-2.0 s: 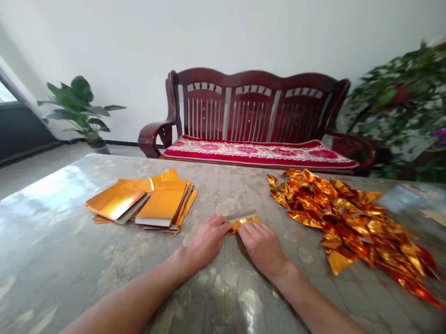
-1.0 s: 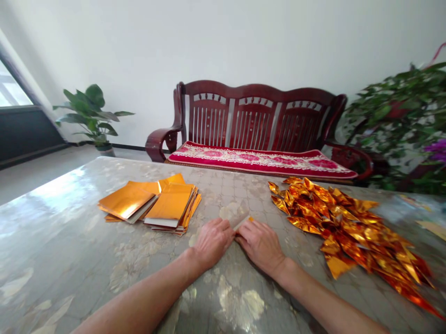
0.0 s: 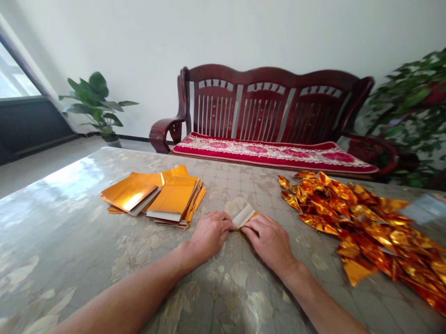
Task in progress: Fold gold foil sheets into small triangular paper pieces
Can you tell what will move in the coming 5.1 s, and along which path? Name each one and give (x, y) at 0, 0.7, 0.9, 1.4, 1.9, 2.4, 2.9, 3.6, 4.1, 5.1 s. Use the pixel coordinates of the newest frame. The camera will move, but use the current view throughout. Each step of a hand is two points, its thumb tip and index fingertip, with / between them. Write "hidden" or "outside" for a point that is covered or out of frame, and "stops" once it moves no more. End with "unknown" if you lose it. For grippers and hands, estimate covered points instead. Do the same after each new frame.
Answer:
folded gold foil sheet: (238, 221) (239, 220) (240, 220) (241, 220) (241, 220) (241, 220) (241, 221) (246, 225) (249, 225) (254, 236)
left hand: (228, 227)/(238, 230) (235, 228)/(233, 232) (235, 225)/(232, 231) (236, 225)/(231, 230) (236, 225)/(231, 230) (236, 226)/(231, 230) (237, 231)/(238, 234) (245, 243)/(240, 247) (248, 240)/(253, 231) (252, 256)/(259, 244)
right hand: (244, 226)/(246, 231) (244, 225)/(247, 230) (244, 225)/(247, 231) (245, 225)/(248, 230) (247, 223)/(248, 229) (246, 224)/(250, 228) (248, 223)/(251, 228) (253, 221)/(254, 226) (256, 216)/(255, 215) (257, 221)/(258, 223)

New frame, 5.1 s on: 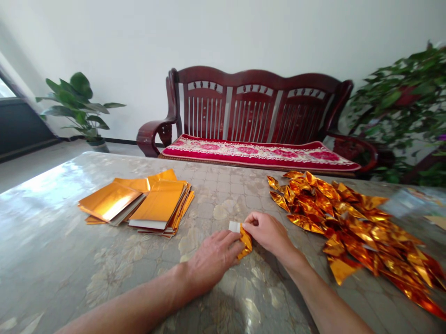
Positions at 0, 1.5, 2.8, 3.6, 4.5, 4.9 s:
left hand: (240, 261)/(247, 248) (237, 256)/(244, 240) (237, 259)/(242, 241) (239, 259)/(243, 241) (239, 259)/(241, 241) (239, 258)/(241, 232)
right hand: (246, 224)/(247, 226) (245, 230)/(241, 230) (245, 232)/(240, 233) (254, 235)/(246, 233) (249, 234)/(247, 237) (248, 235)/(245, 239)

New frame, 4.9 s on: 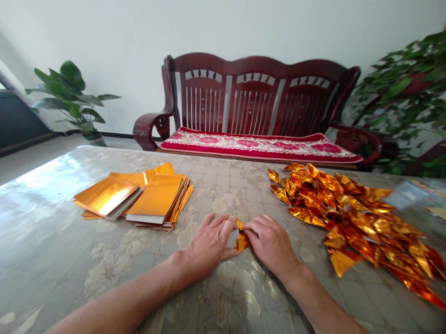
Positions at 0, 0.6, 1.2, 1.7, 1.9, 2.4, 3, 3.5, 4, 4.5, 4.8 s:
folded gold foil sheet: (241, 238) (241, 237) (243, 235) (238, 236) (238, 239) (238, 243) (236, 243) (235, 245) (234, 249) (231, 248) (229, 249)
left hand: (238, 251)/(240, 225) (238, 251)/(240, 219) (239, 253)/(240, 227) (239, 250)/(230, 211) (233, 235)/(231, 217) (227, 225)/(231, 227) (222, 223)/(225, 229) (222, 221)/(222, 232) (225, 223)/(224, 230) (222, 221)/(222, 228) (222, 220)/(222, 227)
right hand: (248, 228)/(244, 232) (250, 229)/(246, 227) (251, 222)/(251, 228) (248, 224)/(246, 227) (247, 225)/(244, 227) (245, 225)/(242, 226) (244, 227)/(237, 228) (241, 232)/(235, 231) (241, 232)/(236, 235) (240, 235)/(234, 237) (237, 237)/(232, 240)

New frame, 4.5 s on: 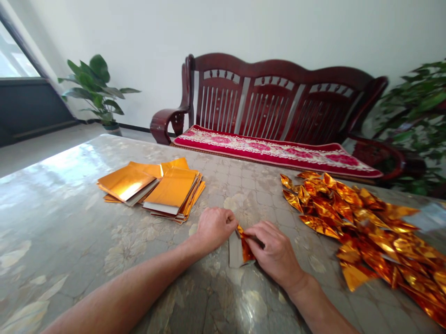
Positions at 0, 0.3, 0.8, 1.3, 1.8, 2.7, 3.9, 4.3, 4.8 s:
folded gold foil sheet: (240, 247) (239, 248) (239, 248) (238, 247) (238, 246) (240, 233) (238, 230) stops
left hand: (234, 220)/(233, 226) (233, 219)/(232, 225) (233, 218)/(231, 225) (234, 218)/(231, 225) (236, 218)/(232, 224) (225, 245)/(237, 246) (231, 248)/(235, 242) (239, 262)/(243, 235) (241, 269)/(246, 238)
right hand: (251, 236)/(245, 236) (249, 236)/(243, 240) (246, 239)/(239, 240) (249, 239)/(239, 239) (250, 235)/(235, 236) (252, 232)/(245, 232) (245, 235)/(247, 233) (247, 235)/(246, 232) (249, 234)/(242, 229)

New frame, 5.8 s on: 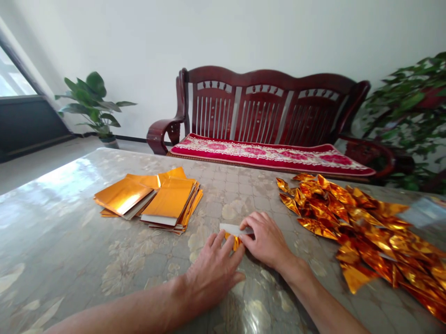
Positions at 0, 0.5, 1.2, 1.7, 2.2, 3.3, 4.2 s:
folded gold foil sheet: (234, 236) (238, 241) (237, 244) (237, 245) (238, 247) (245, 248) (246, 250)
left hand: (243, 274)/(244, 246) (231, 237)/(233, 233) (230, 237)/(229, 230) (229, 235)/(229, 236) (228, 244)/(225, 246) (240, 250)/(231, 245) (240, 249)/(236, 251)
right hand: (245, 233)/(243, 229) (242, 236)/(244, 231) (242, 240)/(248, 238) (244, 241)/(247, 241) (250, 243)/(247, 246) (249, 250)/(247, 248) (247, 250)/(258, 258)

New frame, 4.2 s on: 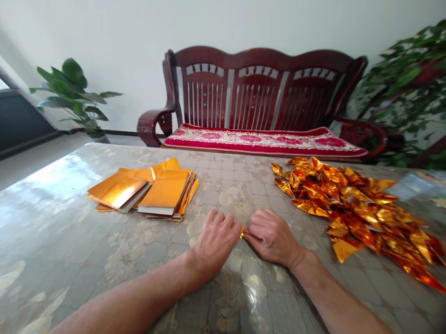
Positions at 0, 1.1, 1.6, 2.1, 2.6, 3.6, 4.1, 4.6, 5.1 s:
folded gold foil sheet: (242, 233) (231, 228) (231, 228) (231, 224) (231, 223) (237, 211) (235, 217) (237, 217) (239, 215)
left hand: (237, 232)/(234, 234) (233, 245)/(237, 239) (231, 240)/(235, 238) (230, 233)/(234, 229) (228, 234)/(233, 232) (225, 209)/(223, 210) (228, 218)/(227, 216) (230, 214)/(234, 217) (233, 215)/(236, 216)
right hand: (244, 233)/(254, 239) (246, 230)/(248, 233) (244, 225)/(240, 228) (243, 224)/(232, 219) (242, 226)/(232, 218) (252, 218)/(247, 205) (247, 217)/(245, 217) stops

